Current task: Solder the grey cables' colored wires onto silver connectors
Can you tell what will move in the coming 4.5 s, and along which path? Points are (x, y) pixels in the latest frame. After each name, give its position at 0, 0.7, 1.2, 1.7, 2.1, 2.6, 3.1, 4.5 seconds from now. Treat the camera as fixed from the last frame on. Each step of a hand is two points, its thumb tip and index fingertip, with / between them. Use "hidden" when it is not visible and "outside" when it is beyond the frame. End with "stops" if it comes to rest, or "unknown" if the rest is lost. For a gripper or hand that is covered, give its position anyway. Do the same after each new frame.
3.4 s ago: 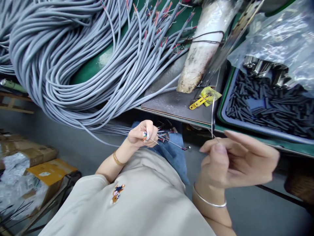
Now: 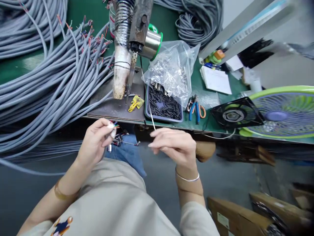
grey cable with colored wire ends: (113, 127) (111, 129) (114, 130) (132, 126) (121, 119) (123, 121) (123, 121) (118, 119)
silver multi-pin connector: hidden hidden hidden hidden (175, 103) (168, 116) (136, 119) (132, 114)
clear plastic bag of connectors: (172, 69) (174, 66) (177, 61) (176, 70) stops
thin silver solder wire: (152, 119) hidden hidden hidden hidden (158, 95) (143, 117) hidden
left hand: (116, 128)/(112, 130) (114, 131)/(110, 133) (118, 130)/(114, 133) (133, 126)/(128, 127) (125, 119)/(119, 121) (126, 121)/(121, 123) (126, 121)/(122, 124) (122, 118)/(117, 122)
right hand: (160, 142)/(150, 142) (198, 86)/(198, 89) (203, 74)/(198, 77) (180, 108)/(182, 111) (173, 104)/(176, 106) (169, 114)/(176, 115) (141, 122)/(141, 125) (137, 120)/(138, 121)

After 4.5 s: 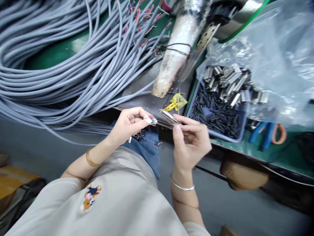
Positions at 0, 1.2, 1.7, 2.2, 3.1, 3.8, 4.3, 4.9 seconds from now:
grey cable with colored wire ends: (150, 119) (161, 109) (159, 110) (159, 111) (160, 109) (159, 109) (158, 111) (159, 108)
silver multi-pin connector: (169, 117) (171, 111) (169, 112) (169, 112) (169, 110) (169, 110) stops
left hand: (157, 120)/(148, 122) (165, 110)/(158, 113) (164, 112)/(156, 114) (164, 114)/(156, 115) (163, 111)/(158, 113) (164, 111)/(158, 113) (162, 112)/(158, 115) (163, 110)/(159, 113)
right hand: (174, 126)/(176, 128) (171, 118)/(175, 120) (169, 119)/(172, 122) (169, 120)/(171, 123) (170, 117)/(171, 119) (167, 117)/(169, 119) (168, 117)/(171, 119) (167, 114)/(170, 116)

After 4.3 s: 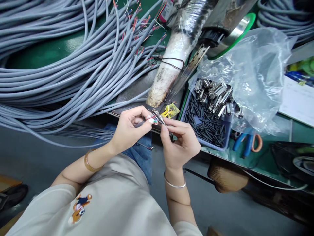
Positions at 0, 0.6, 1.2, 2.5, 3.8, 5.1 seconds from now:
grey cable with colored wire ends: (151, 120) (152, 116) (151, 116) (150, 126) (152, 115) (152, 114)
left hand: (155, 121)/(151, 124) (156, 119)/(152, 122) (157, 119)/(150, 121) (159, 131)/(148, 127) (160, 118)/(151, 118) (164, 118)/(151, 119)
right hand: (160, 125)/(163, 128) (160, 123)/(162, 125) (158, 121)/(162, 124) (160, 132)/(160, 133) (159, 126)/(161, 130) (159, 123)/(161, 126)

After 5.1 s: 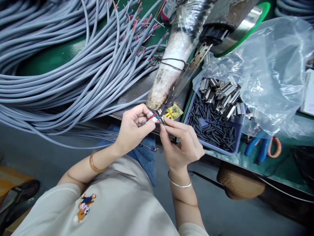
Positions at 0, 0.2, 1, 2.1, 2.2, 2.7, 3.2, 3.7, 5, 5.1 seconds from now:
grey cable with colored wire ends: (152, 117) (152, 118) (151, 118) (152, 125) (152, 125) (152, 122) (157, 129) (151, 122) (150, 116) (151, 116)
silver multi-pin connector: (160, 117) (160, 118) (159, 118) (161, 123) (161, 123) (158, 120) (162, 126) (157, 119) stops
thin silver solder wire: hidden hidden hidden (186, 116) (187, 117) (172, 114) (176, 114) (174, 113) stops
left hand: (164, 121)/(151, 122) (167, 120)/(152, 121) (168, 120)/(151, 121) (163, 129)/(151, 128) (162, 129)/(151, 129) (163, 126)/(150, 126) (166, 135)/(155, 130) (161, 125)/(150, 124) (159, 122)/(149, 121) (159, 121)/(150, 120)
right hand: (160, 126)/(161, 129) (160, 126)/(161, 128) (160, 125)/(162, 128) (190, 146)/(209, 144) (191, 144)/(212, 144) (162, 131)/(163, 133) (165, 132)/(169, 137) (161, 131)/(162, 134) (159, 127)/(160, 133) (160, 126)/(161, 130)

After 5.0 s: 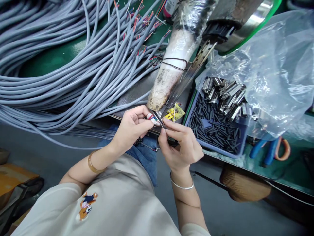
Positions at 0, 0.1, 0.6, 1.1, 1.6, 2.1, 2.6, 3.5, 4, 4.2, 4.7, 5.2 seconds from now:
grey cable with colored wire ends: (151, 117) (151, 117) (151, 115) (152, 122) (153, 118) (151, 122) (155, 137) (148, 137) (151, 133) (151, 130) (150, 125) (150, 121)
silver multi-pin connector: (159, 119) (159, 118) (160, 117) (160, 120) (163, 119) (160, 121) (168, 135) (161, 133) (159, 129) (159, 126) (159, 122) (159, 119)
thin silver solder wire: (174, 113) (174, 113) hidden hidden hidden hidden (186, 115) (192, 128) (184, 117) (175, 118) (177, 115) (178, 111)
left hand: (160, 123)/(150, 122) (160, 122)/(150, 121) (163, 120)/(148, 119) (162, 127)/(151, 125) (161, 122)/(151, 122) (161, 129)/(150, 126) (156, 144)/(161, 137) (153, 143)/(149, 138) (157, 144)/(152, 137) (157, 138)/(151, 136) (154, 127)/(151, 129) (153, 125)/(152, 128)
right hand: (160, 128)/(161, 135) (161, 127)/(162, 132) (160, 126)/(160, 127) unknown

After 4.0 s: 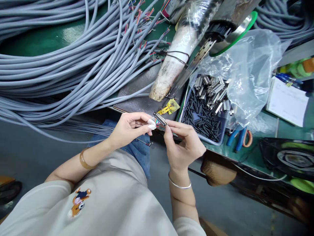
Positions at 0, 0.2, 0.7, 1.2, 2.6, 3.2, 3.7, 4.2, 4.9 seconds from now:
grey cable with colored wire ends: (153, 123) (153, 120) (151, 115) (152, 112) (153, 112) (152, 112) (154, 130) (154, 134) (147, 131)
silver multi-pin connector: (160, 119) (160, 117) (159, 113) (160, 110) (160, 110) (160, 109) (168, 126) (171, 135) (159, 123)
thin silver solder wire: (183, 108) (175, 109) (176, 107) (177, 103) (176, 102) (175, 103) (189, 108) (190, 114) hidden
left hand: (159, 132)/(153, 127) (159, 127)/(152, 126) (155, 117)/(152, 120) (154, 115)/(153, 118) (154, 116)/(154, 118) (154, 115)/(155, 118) (159, 134)/(158, 129) (159, 139)/(158, 134) (156, 134)/(149, 134)
right hand: (165, 127)/(167, 130) (161, 127)/(163, 129) (159, 124)/(161, 127) (161, 121)/(163, 123) (161, 120)/(163, 122) (159, 119)/(162, 121) (168, 130)/(171, 133) (167, 138)/(170, 141) unknown

